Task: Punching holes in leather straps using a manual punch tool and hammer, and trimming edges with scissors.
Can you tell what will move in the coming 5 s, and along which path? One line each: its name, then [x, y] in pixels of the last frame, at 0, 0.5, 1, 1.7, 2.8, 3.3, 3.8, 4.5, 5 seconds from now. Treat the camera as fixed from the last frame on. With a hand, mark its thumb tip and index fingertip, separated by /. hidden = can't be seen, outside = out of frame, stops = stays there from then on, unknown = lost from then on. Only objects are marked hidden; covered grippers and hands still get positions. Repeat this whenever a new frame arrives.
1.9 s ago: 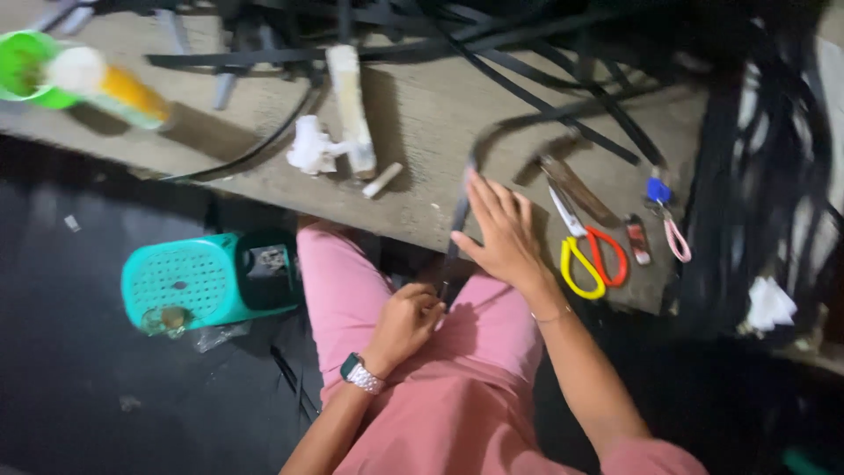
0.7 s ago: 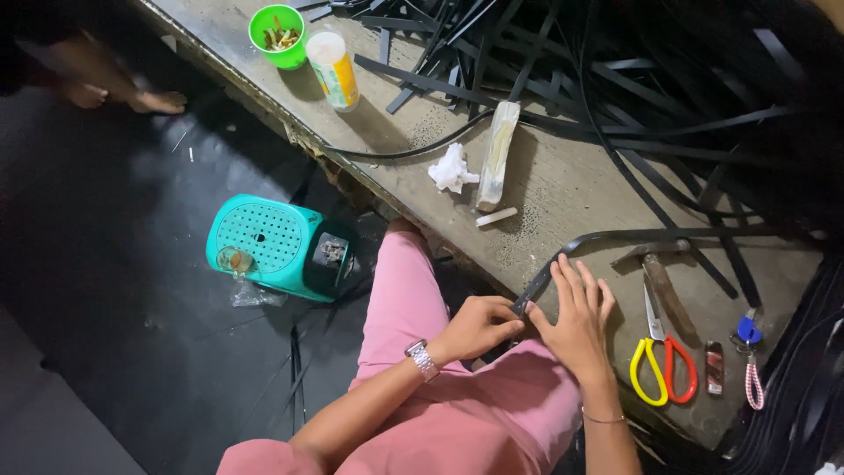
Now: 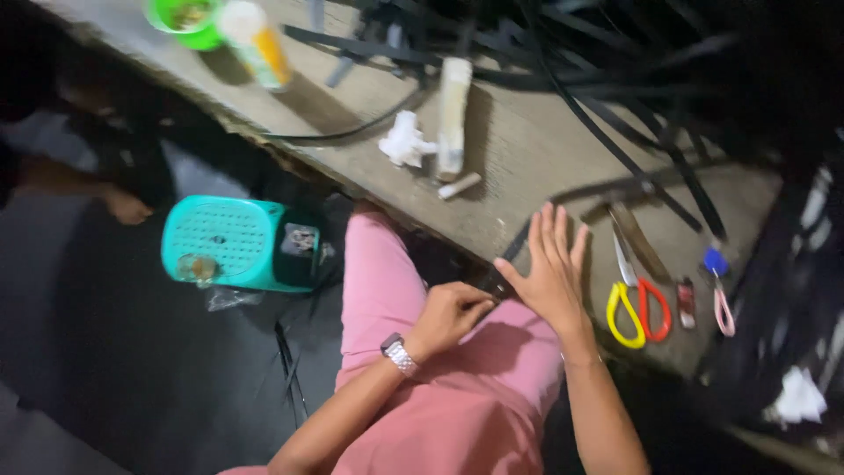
thin metal hole punch: hidden hidden [509, 295] [503, 213] [520, 202] stops
left hand: [491, 305]/[494, 302] [503, 310]/[505, 308] [506, 303]/[504, 299] [508, 229]/[504, 223] [527, 213]/[530, 216] [521, 223]/[523, 214] stops
right hand: [494, 261]/[536, 214] [497, 266]/[538, 208] [498, 264]/[534, 205] [502, 280]/[537, 215] [503, 274]/[537, 214] stops

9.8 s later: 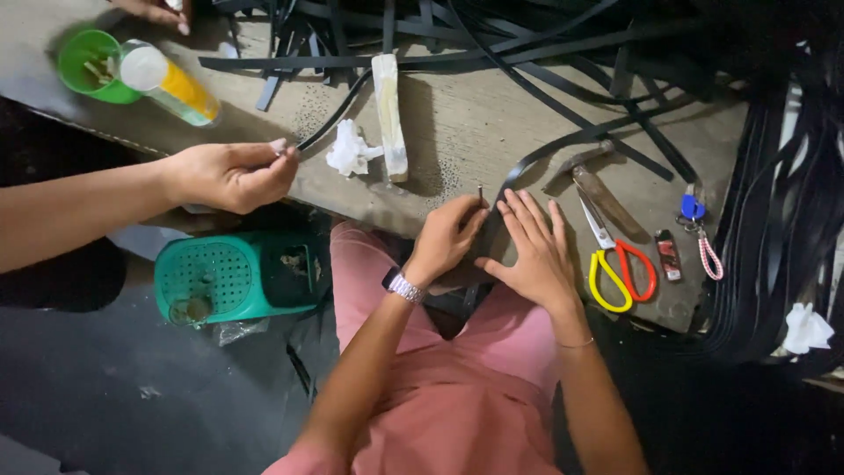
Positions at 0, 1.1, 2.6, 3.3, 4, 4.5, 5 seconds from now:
black leather strap: [513, 175] [527, 201] [527, 190] [506, 178] [512, 176] [513, 177] [527, 205]
thin metal hole punch: [480, 197] [476, 189] [463, 178] stops
thin metal hole punch: hidden hidden [454, 200] [437, 192] [487, 200] [487, 199] [472, 191]
left hand: [484, 211]/[486, 205] [482, 204]/[476, 197] [460, 197]/[467, 203] [432, 185]/[443, 186] [494, 196]/[497, 205] [489, 189]/[491, 203] [471, 181]/[479, 190]
right hand: [482, 262]/[498, 202] [334, 180]/[327, 172] [483, 251]/[505, 207] [442, 244]/[489, 185] [476, 263]/[499, 189] [475, 248]/[501, 188] [520, 227]/[521, 217]

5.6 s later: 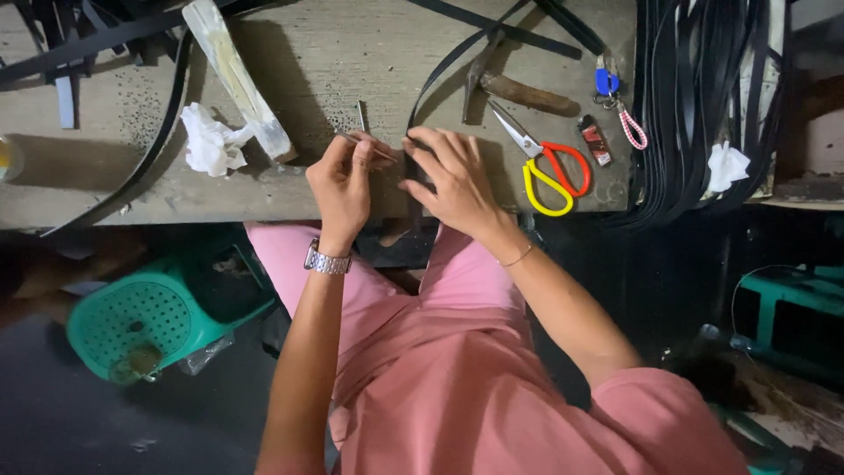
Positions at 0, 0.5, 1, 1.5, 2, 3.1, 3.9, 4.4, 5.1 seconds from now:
black leather strap: [411, 123] [424, 114] [421, 112] [420, 114] [425, 132] stops
hammer with wooden handle: [514, 91] [514, 91] [514, 91] [514, 91] [513, 91] [563, 122] [540, 93] stops
thin metal hole punch: [371, 146] [380, 149] [409, 155] [413, 155] [426, 163] [433, 168] [376, 129] [411, 146] [406, 141]
left hand: [363, 137]/[379, 144] [381, 141]/[391, 149] [417, 148]/[423, 161] [420, 158]/[425, 165] [424, 170]/[424, 174] [426, 173]/[429, 178] [378, 125]/[396, 135] [415, 149]/[425, 152] [413, 145]/[417, 152]
right hand: [402, 179]/[403, 143] [415, 203]/[414, 143] [417, 220]/[416, 138] [422, 219]/[416, 136] [525, 101]/[540, 85] [553, 154]/[571, 152] [426, 199]/[429, 154] [427, 207]/[432, 189] [424, 203]/[427, 152]

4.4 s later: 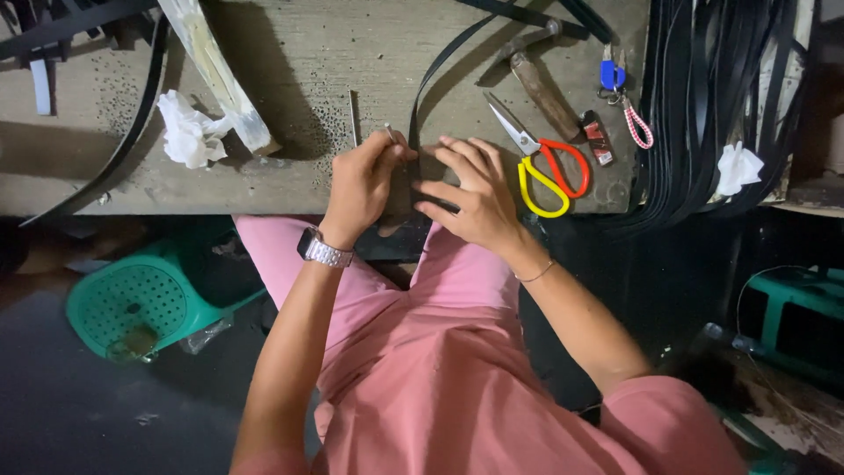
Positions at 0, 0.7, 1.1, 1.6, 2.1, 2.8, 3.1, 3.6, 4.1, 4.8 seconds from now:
black leather strap: [414, 125] [413, 124] [415, 123] [415, 124] [416, 120] [416, 120] [416, 120] [416, 120] [415, 118] [418, 147]
hammer with wooden handle: [538, 86] [538, 86] [538, 86] [538, 86] [538, 86] [499, 150] [516, 159] [554, 85] stops
thin metal hole punch: [396, 141] [391, 136] [396, 144] [400, 142] [414, 148] [422, 149] [423, 151] [421, 150] [414, 145] [401, 234]
left hand: [401, 144]/[411, 149] [398, 141]/[402, 148] [405, 145]/[411, 152] [402, 145]/[409, 156] [405, 154]/[418, 161] [403, 157]/[420, 161] [405, 158]/[418, 166] [404, 157]/[417, 164] [407, 152]/[415, 157] [405, 238]/[411, 243]
right hand: [414, 204]/[420, 186] [412, 200]/[416, 147] [416, 207]/[412, 146] [418, 208]/[412, 147] [439, 182]/[446, 138] [495, 183]/[516, 159] [509, 195]/[525, 174] [549, 117]/[568, 90] [414, 188]/[417, 133] [413, 191]/[425, 134]

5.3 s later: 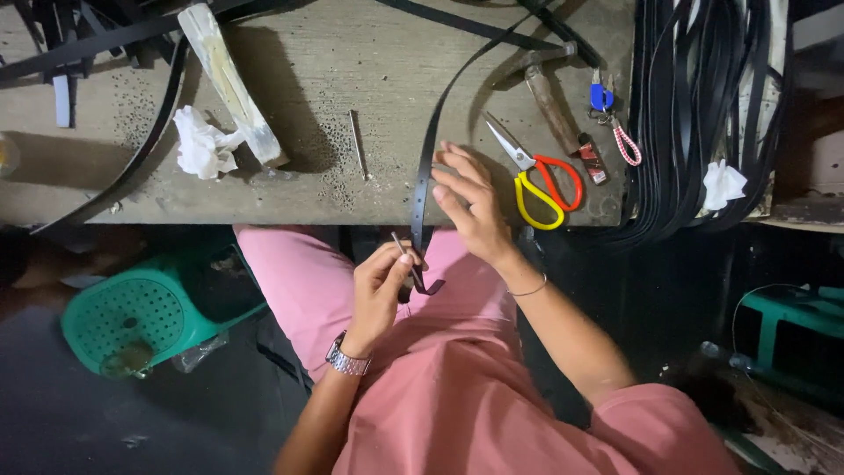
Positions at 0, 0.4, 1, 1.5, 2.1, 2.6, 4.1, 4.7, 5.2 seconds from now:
black leather strap: [426, 158] [446, 152] [441, 154] [440, 152] [462, 145] [425, 157] [424, 121] stops
thin metal hole punch: [402, 249] [413, 255] [407, 251] [409, 253] [412, 249] [413, 245] [405, 153] stops
left hand: [408, 256]/[418, 266] [413, 256]/[424, 268] [409, 254]/[421, 270] [411, 252]/[423, 269] [407, 258]/[408, 257] [415, 245]/[422, 244] [410, 160]/[417, 161] [418, 159]/[422, 162] [417, 162]/[421, 163]
right hand: [436, 187]/[428, 173] [450, 178]/[432, 167] [435, 174]/[444, 177] [441, 162]/[443, 174] [433, 145]/[423, 142] [471, 136]/[473, 117] [417, 217]/[414, 146] stops

